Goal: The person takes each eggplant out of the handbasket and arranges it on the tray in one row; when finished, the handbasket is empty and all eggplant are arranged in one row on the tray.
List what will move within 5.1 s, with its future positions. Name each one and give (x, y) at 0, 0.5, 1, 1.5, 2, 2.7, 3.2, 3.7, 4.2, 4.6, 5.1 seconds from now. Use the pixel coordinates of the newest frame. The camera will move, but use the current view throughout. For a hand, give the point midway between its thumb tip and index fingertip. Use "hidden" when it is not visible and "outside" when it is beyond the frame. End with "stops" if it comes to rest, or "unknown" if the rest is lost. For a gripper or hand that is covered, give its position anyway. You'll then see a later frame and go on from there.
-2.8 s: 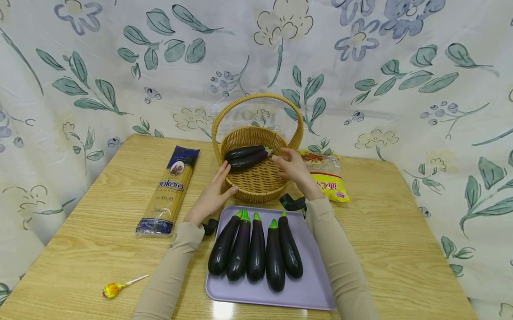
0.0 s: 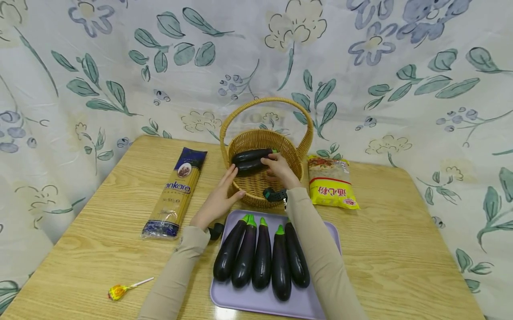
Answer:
long purple eggplant with pale stem: (256, 166) (256, 166) (256, 165) (256, 165) (255, 165) (250, 166) (255, 164) (257, 163) (260, 166) (262, 167) (268, 166)
right hand: (260, 156) (260, 155) (260, 154) (259, 152) (258, 148) (254, 150) (261, 146) (263, 145) (261, 146) (262, 146) (268, 145)

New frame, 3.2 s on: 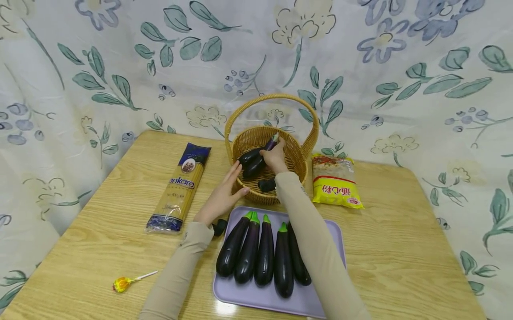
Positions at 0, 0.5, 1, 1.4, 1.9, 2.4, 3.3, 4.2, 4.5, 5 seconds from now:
long purple eggplant with pale stem: (260, 161) (262, 160) (264, 163) (267, 164) (273, 163) (273, 165) (279, 171) (278, 176) (279, 179) (280, 180)
right hand: (265, 143) (267, 142) (265, 143) (266, 144) (273, 142) (272, 143) (274, 151) (277, 151) (278, 153) (279, 155)

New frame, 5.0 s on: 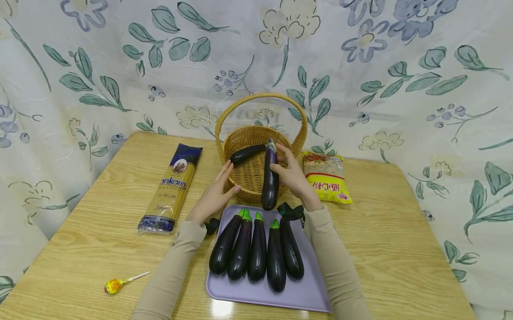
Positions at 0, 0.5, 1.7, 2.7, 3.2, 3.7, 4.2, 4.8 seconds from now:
long purple eggplant with pale stem: (270, 178) (269, 178) (279, 190) (291, 200) (295, 205) (302, 214) (306, 219) (311, 233)
right hand: (269, 153) (267, 153) (277, 164) (287, 175) (291, 180) (298, 188) (303, 193) (307, 206)

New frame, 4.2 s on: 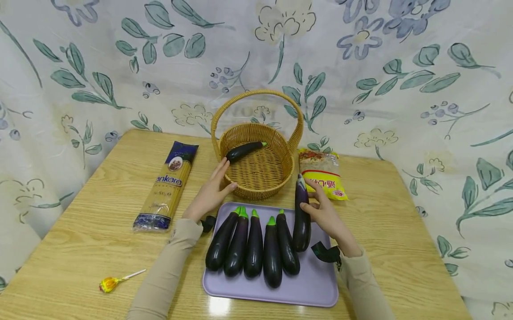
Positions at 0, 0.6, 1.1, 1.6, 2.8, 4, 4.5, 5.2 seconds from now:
long purple eggplant with pale stem: (301, 216) (309, 230) (311, 244) (308, 250) (308, 253) (306, 258) stops
right hand: (299, 191) (303, 203) (300, 216) (297, 220) (299, 223) (280, 170) (273, 164) (268, 156)

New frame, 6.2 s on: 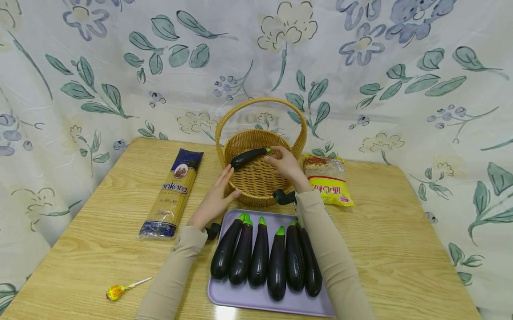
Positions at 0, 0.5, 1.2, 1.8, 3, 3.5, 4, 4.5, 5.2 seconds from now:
dark eggplant with green stem: (248, 157) (248, 157) (248, 157) (247, 158) (244, 158) (242, 161) (245, 170) (249, 165) (264, 168)
right hand: (262, 151) (260, 151) (254, 151) (249, 148) (243, 148) (238, 151) (238, 156) (244, 149) (259, 150)

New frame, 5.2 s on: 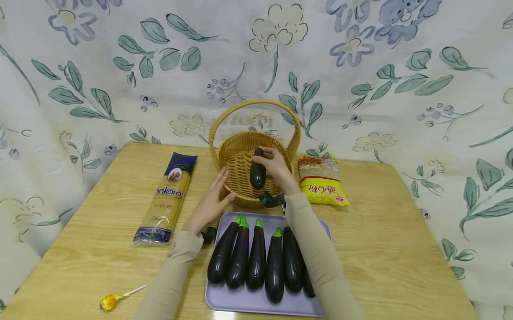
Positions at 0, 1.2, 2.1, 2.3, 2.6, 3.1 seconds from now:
dark eggplant with green stem: (258, 170) (283, 193) (294, 208) (296, 212) (305, 220) (318, 236)
right hand: (253, 152) (276, 174) (288, 189) (291, 192) (300, 200) (312, 213)

